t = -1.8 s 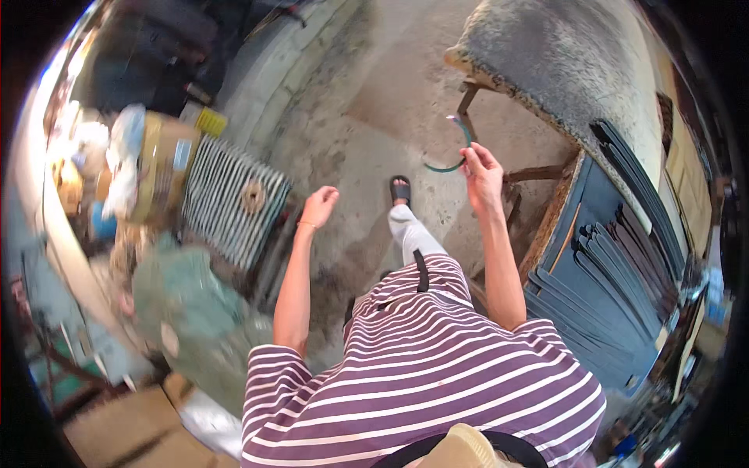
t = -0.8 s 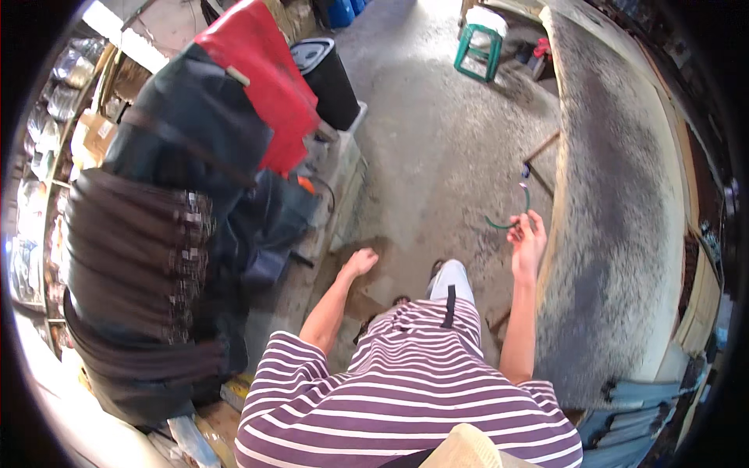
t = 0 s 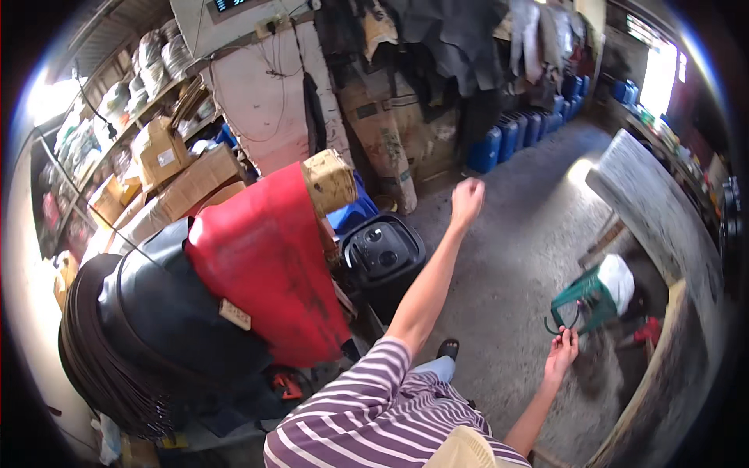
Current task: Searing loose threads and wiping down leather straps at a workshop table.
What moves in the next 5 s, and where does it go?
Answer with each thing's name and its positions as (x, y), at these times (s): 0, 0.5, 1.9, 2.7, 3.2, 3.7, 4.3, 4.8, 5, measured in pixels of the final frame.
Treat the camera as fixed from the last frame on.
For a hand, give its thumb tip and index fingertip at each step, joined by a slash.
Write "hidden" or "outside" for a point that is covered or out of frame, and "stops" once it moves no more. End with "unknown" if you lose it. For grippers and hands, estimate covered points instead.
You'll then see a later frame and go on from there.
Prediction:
curved green incense coil piece: (568, 329) (500, 184) (439, 135) hidden hidden hidden hidden outside outside
left hand: (479, 183)/(481, 190) (310, 30)/(306, 33) (285, 15)/(277, 23) (287, 16)/(279, 23) (286, 24)/(279, 30) (331, 44)/(332, 50) (436, 400)/(434, 402) outside outside
right hand: (568, 329)/(570, 325) (500, 180)/(500, 178) (439, 135)/(439, 134) (430, 135)/(430, 134) (439, 141)/(438, 140) (444, 132)/(440, 132) (346, 214)/(330, 219) outside outside

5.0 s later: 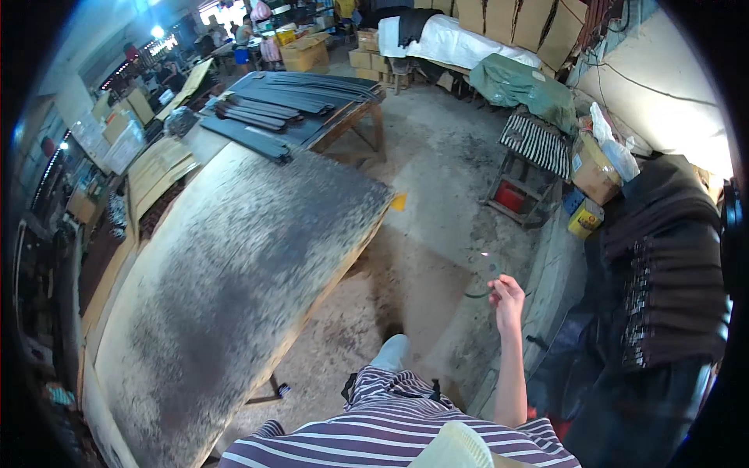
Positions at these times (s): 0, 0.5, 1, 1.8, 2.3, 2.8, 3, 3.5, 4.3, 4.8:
curved green incense coil piece: (490, 289) (483, 151) (436, 80) (375, 59) (332, 60) (295, 63) (281, 66) (266, 75) (272, 65) (279, 63)
black stitched leather strap: hidden hidden hidden (314, 92) (314, 92) (314, 92) (314, 92) (314, 92) (303, 88) (298, 91)
left hand: (289, 400)/(287, 399) (430, 172)/(429, 177) (390, 193)/(393, 199) (370, 77)/(369, 82) (312, 82)/(311, 85) (294, 89)/(295, 89) (286, 88)/(287, 89) (288, 78)/(284, 79) (279, 77)/(275, 76) (278, 79)/(275, 78)
right hand: (498, 281)/(499, 278) (484, 149)/(484, 148) (441, 78)/(439, 78) (376, 59)/(374, 59) (332, 59)/(331, 59) (295, 62)/(294, 63) (280, 65)/(279, 66) (266, 74)/(266, 76) (273, 64)/(272, 65) (279, 63)/(278, 63)

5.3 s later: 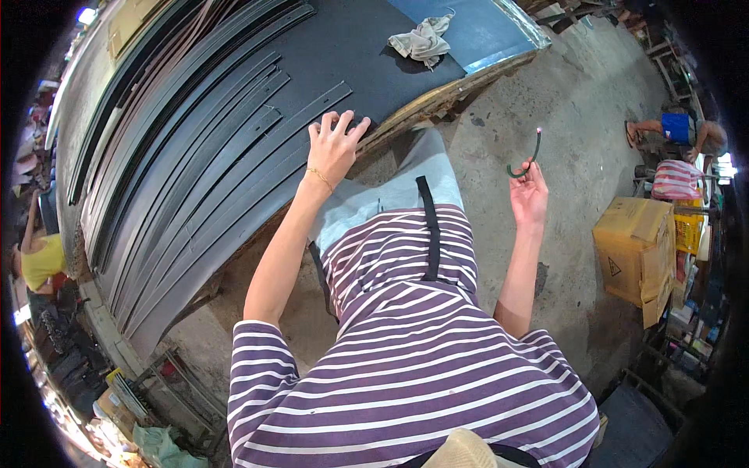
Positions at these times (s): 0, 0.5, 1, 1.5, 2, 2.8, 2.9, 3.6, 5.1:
curved green incense coil piece: (530, 165) (519, 157) (517, 168) (509, 136) (514, 138) (510, 132) (510, 133) (521, 149) (414, 78)
black stitched leather strap: (225, 213) (223, 212) (226, 226) (220, 236) (220, 233) (221, 245) (222, 247) (241, 191) (277, 168)
left hand: (350, 135)/(365, 120) (351, 136)/(365, 119) (375, 125)/(374, 114) (393, 112)/(381, 104) (387, 120)/(380, 112) (251, 222)/(232, 221) (252, 222)/(233, 221) (350, 124)/(343, 113) (330, 137)/(325, 128)
right hand: (535, 166)/(532, 160) (523, 158)/(520, 153) (521, 168)/(515, 163) (515, 135)/(508, 132) (518, 136)/(512, 134) (515, 129)/(508, 128) (516, 130)/(509, 129) (525, 151)/(521, 147) (409, 72)/(406, 73)

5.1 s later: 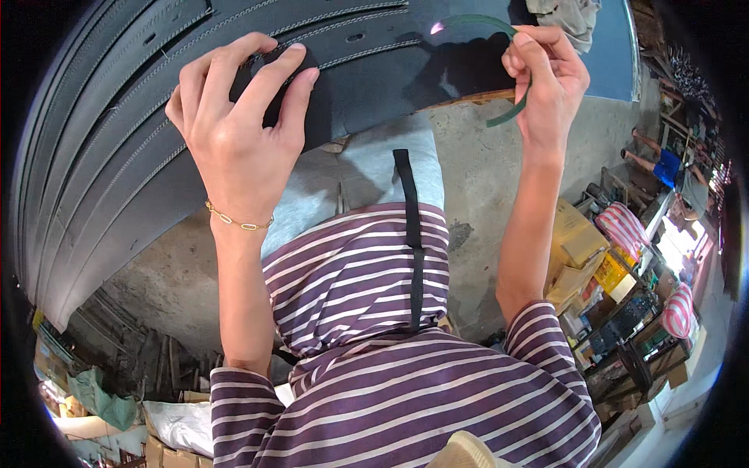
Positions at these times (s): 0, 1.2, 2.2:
curved green incense coil piece: (523, 49) (516, 45) (594, 129)
black stitched leather strap: (171, 158) (164, 138) (74, 275)
left hand: (304, 73)/(302, 55) (313, 70)/(310, 47) (551, 422)/(577, 413)
right hand: (521, 35)/(513, 31) (517, 36)/(512, 33) (607, 120)/(598, 117)

